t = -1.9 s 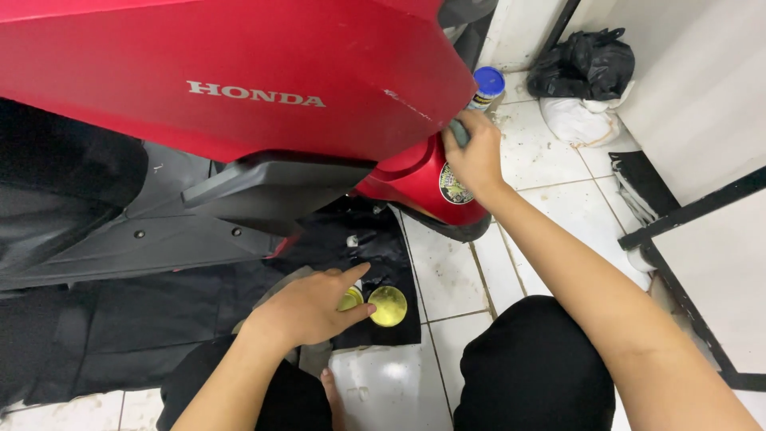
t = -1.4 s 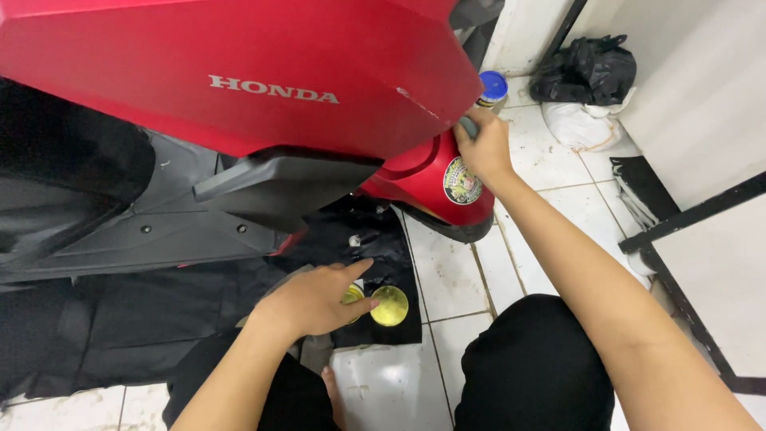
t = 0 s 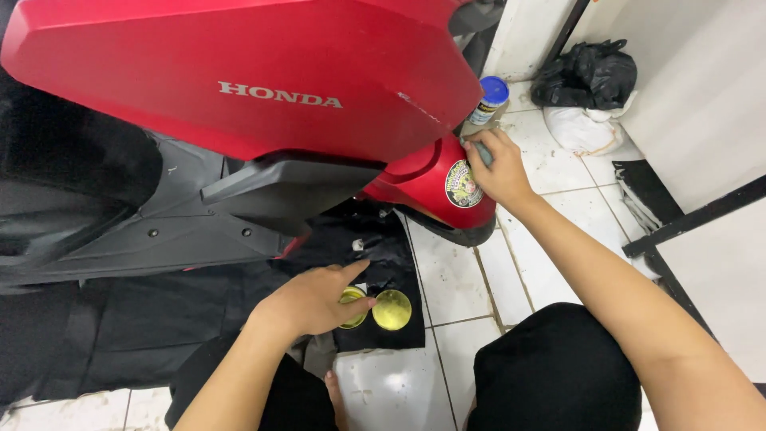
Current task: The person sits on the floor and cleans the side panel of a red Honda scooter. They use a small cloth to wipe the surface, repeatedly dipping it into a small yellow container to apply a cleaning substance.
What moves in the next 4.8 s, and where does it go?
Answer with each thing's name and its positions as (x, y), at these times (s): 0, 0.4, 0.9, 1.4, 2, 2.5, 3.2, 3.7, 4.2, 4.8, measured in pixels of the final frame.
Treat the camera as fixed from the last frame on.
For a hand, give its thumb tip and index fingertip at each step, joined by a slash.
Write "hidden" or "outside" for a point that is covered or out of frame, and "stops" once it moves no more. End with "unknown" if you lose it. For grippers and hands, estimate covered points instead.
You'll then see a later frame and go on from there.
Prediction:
round grey-green sponge pad: (481, 152) (482, 156) (473, 162) (478, 156) (476, 150) (447, 181) (422, 198) (416, 189) (429, 209) (440, 222)
right hand: (467, 144)/(467, 141) (465, 149)/(467, 144) (457, 162)/(457, 150) (462, 156)/(465, 147) (463, 149)/(466, 142) (433, 185)/(438, 175) (411, 198)/(418, 195) (405, 187)/(411, 184) (419, 213)/(423, 211) (430, 222)/(432, 221)

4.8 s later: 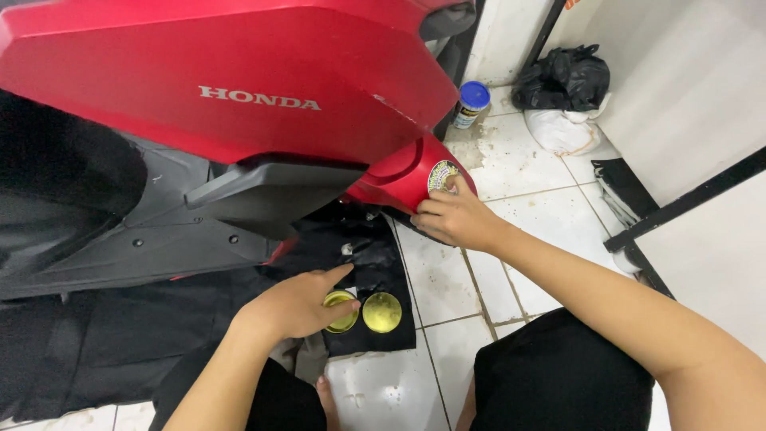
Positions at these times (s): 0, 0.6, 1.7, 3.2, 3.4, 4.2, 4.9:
round grey-green sponge pad: (426, 223) (454, 233) (488, 206) (482, 189) (477, 185) (482, 172) (471, 160)
left hand: (355, 300)/(348, 266) (360, 303)/(352, 269) (365, 305)/(360, 270) (369, 312)/(363, 273) (369, 310)/(364, 268) stops
right hand: (417, 223)/(419, 222) (445, 235)/(444, 230) (476, 199)/(479, 191) (470, 178)/(472, 174) (467, 174)/(467, 174) (468, 165)/(466, 166) (456, 152)/(456, 154)

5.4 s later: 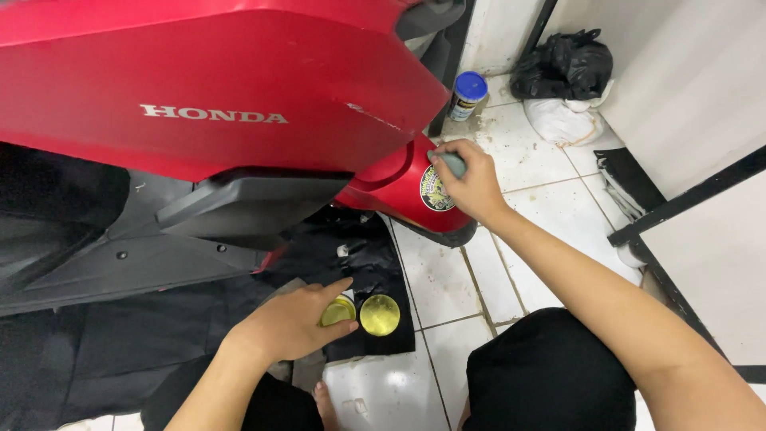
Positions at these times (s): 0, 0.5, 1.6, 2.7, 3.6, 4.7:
round grey-green sponge pad: (451, 164) (455, 156) (443, 150) (437, 135) (421, 187) (405, 206)
right hand: (435, 158)/(437, 154) (441, 150)/(441, 146) (428, 143)/(429, 142) (423, 130)/(422, 123) (405, 187)/(407, 180) (396, 204)/(397, 197)

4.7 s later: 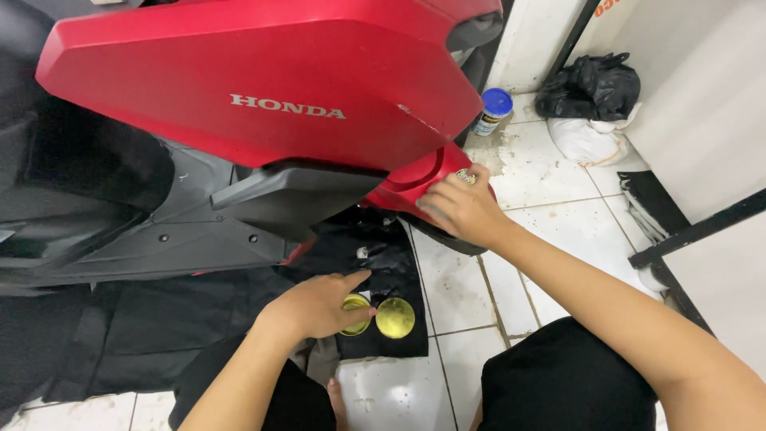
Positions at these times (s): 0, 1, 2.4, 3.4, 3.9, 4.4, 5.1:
round grey-green sponge pad: (431, 208) (448, 209) (472, 239) (489, 232) (507, 215) (503, 205) (504, 190)
right hand: (422, 206)/(423, 200) (436, 205)/(436, 199) (467, 243)/(464, 241) (477, 234)/(479, 224) (498, 206)/(501, 199) (489, 194)/(493, 193) (490, 179)/(495, 179)

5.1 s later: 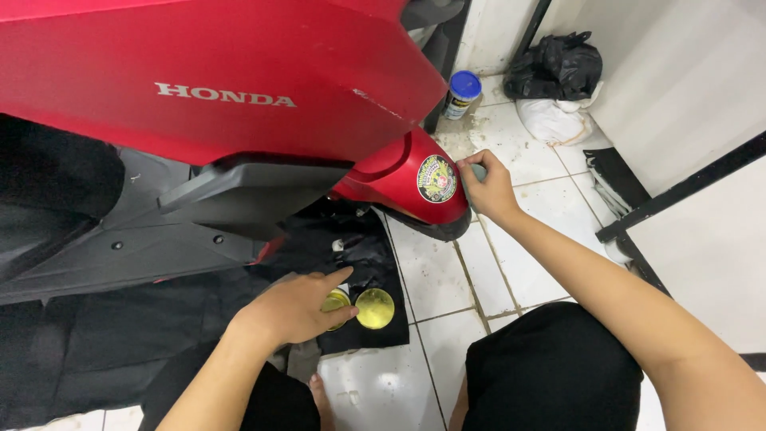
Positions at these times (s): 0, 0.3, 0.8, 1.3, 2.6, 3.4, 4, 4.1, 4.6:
round grey-green sponge pad: (475, 175) (473, 169) (468, 165) (455, 156) (392, 196) (420, 209) (403, 207) (389, 197) (398, 205)
left hand: (352, 309)/(352, 270) (352, 309)/(348, 270) (348, 307)/(342, 269) (347, 306)/(346, 269) (347, 307)/(345, 267) (357, 306)/(348, 266) (366, 304)/(355, 264) (372, 305)/(361, 266) (358, 306)/(349, 267)
right hand: (461, 164)/(466, 164) (457, 160)/(462, 160) (449, 157)/(453, 154) (443, 155)/(452, 133) (405, 217)/(369, 208) (422, 227)/(402, 222) (399, 222)/(383, 215) (386, 214)/(371, 205) (403, 216)/(380, 211)

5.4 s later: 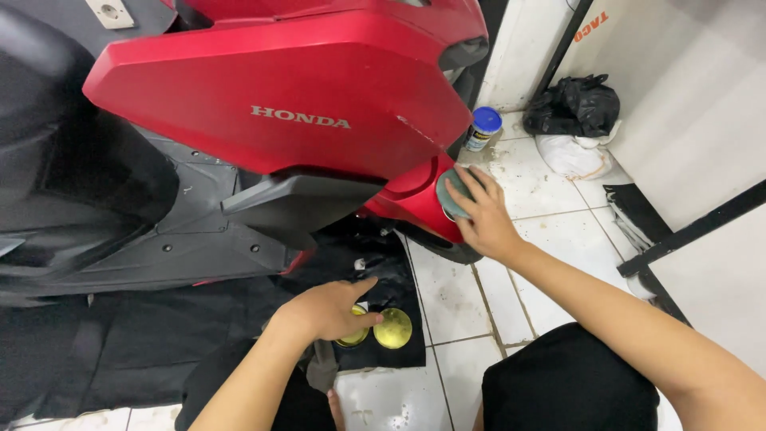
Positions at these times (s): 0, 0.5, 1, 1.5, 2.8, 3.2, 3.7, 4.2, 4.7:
round grey-green sponge pad: (455, 193) (446, 190) (456, 171) (461, 168) (453, 168) (463, 173) (480, 191) (483, 205) (455, 198)
right hand: (456, 214)/(443, 182) (453, 210)/(433, 185) (458, 180)/(449, 154) (464, 177)/(460, 153) (453, 176)/(446, 149) (471, 186)/(456, 160) (490, 204)/(473, 182) (490, 224)/(478, 195) (461, 222)/(441, 193)

